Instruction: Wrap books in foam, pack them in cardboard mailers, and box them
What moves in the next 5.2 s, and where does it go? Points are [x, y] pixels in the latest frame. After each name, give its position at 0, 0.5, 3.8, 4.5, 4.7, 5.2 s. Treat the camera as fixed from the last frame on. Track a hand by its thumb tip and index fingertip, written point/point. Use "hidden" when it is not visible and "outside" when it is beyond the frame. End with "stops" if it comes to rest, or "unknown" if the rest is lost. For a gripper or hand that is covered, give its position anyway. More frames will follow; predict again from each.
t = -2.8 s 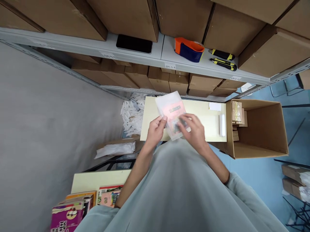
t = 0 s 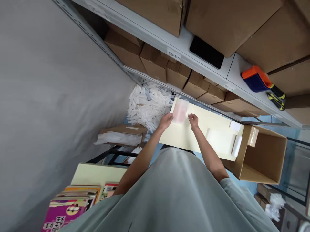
small cardboard box with white label: hidden hidden outside [213, 172] [218, 159] [215, 143]
left hand: [175, 115]/[174, 115] [175, 149]/[172, 145] outside [204, 187]/[194, 170] [209, 169]/[201, 157] [201, 140]/[199, 134]
right hand: [187, 115]/[188, 115] [183, 142]/[181, 136] outside/[170, 203] [237, 173]/[234, 163] [239, 164]/[236, 157] [231, 153]/[230, 147]

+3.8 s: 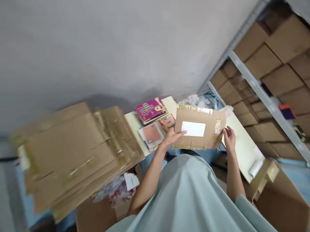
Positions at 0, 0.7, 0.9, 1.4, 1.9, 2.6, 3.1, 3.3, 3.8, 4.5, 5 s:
small cardboard box with white label: [199, 128] [249, 137] [252, 137] [248, 133] [251, 134] [247, 136] [248, 137] [250, 136] [248, 137] [246, 137] [247, 140]
left hand: [188, 133]/[184, 128] [245, 134]/[236, 130] [247, 133]/[240, 129] [240, 125]/[240, 122] [248, 123]/[244, 123] [241, 131]/[240, 130] [242, 133]/[238, 129] [243, 133]/[244, 124] [245, 134]/[245, 132] [253, 144]/[252, 145] [251, 140]/[249, 140]
right hand: [224, 129]/[225, 126] [265, 150]/[261, 149] [266, 150]/[262, 150] [259, 146]/[257, 145] [255, 143]/[252, 148] [252, 144]/[252, 146] [259, 146]/[257, 146] [260, 144]/[260, 143] [257, 147]/[253, 145] [252, 147]/[252, 148] [251, 148]/[252, 149]

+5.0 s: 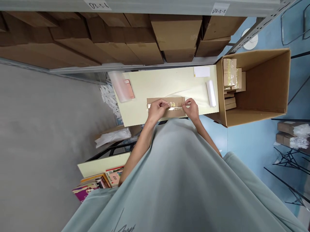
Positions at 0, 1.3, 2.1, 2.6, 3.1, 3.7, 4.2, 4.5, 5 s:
small cardboard box with white label: [167, 108] [150, 110] [156, 112] [143, 110] [158, 100] [163, 98] [158, 90] [157, 88] [156, 97]
strip of clear yellowish tape: [173, 104] [120, 109] [52, 67] hidden hidden hidden hidden hidden hidden
left hand: [170, 104]/[169, 106] [84, 108]/[82, 114] unknown
right hand: [183, 104]/[185, 104] [170, 106]/[171, 106] [174, 109]/[175, 108] [163, 104]/[166, 104] [176, 97]/[178, 95] [179, 99]/[182, 99] [175, 86]/[177, 86] [176, 84]/[177, 84] [175, 90]/[174, 89]

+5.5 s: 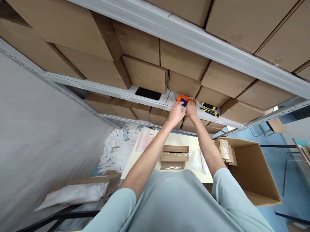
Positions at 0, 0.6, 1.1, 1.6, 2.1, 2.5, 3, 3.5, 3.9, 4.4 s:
orange and blue tape dispenser: [185, 101] [184, 137] [181, 154] [178, 164] [180, 173] [190, 162] [184, 152] [184, 153] [184, 155] [186, 156]
left hand: [183, 107]/[184, 102] [179, 149]/[180, 147] [178, 145]/[176, 142] [174, 155]/[172, 156] [166, 160]/[163, 161] [155, 155]/[149, 153] [155, 152]/[151, 152] [162, 154]/[159, 154] [172, 158]/[164, 149] [177, 164]/[171, 147]
right hand: [187, 107]/[188, 101] [182, 145]/[180, 141] [181, 163]/[181, 161] [179, 173]/[182, 172] [182, 178]/[185, 178] [192, 165]/[196, 167] [184, 154]/[190, 155] [184, 155]/[189, 156] [184, 156]/[186, 157] [185, 160]/[187, 159]

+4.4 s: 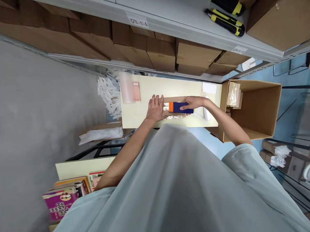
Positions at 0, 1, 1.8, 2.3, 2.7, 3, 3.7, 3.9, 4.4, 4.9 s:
small cardboard box with white label: [172, 108] [174, 107] [171, 112] [171, 106] [171, 107] [174, 109] [170, 106] [170, 111] [164, 104] [160, 102]
orange and blue tape dispenser: [181, 108] hidden outside outside stops
white foam roll: [207, 113] [207, 113] [207, 113] [207, 113] [207, 113] [207, 113] [204, 104] [209, 104] [218, 111] [218, 111]
left hand: [173, 115]/[162, 96] [175, 116]/[162, 95] [177, 52]/[171, 13] [162, 107]/[157, 104] [163, 107]/[159, 108] [162, 114]/[158, 110] [157, 113]/[153, 114] [155, 114]/[150, 114] [150, 115]/[147, 111] [148, 117]/[146, 106]

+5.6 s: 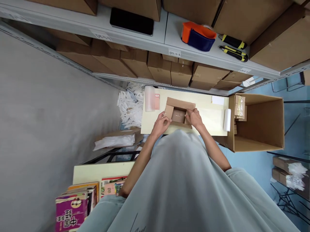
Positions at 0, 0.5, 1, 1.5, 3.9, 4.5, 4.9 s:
left hand: [171, 121]/[170, 122] [171, 123]/[171, 113] [159, 114]/[159, 107] [125, 99]/[124, 93] unknown
right hand: [186, 115]/[186, 110] [188, 117]/[188, 108] [178, 114]/[177, 108] [124, 99]/[124, 95] [129, 97]/[127, 98] [177, 110]/[175, 110] [182, 116]/[180, 115]

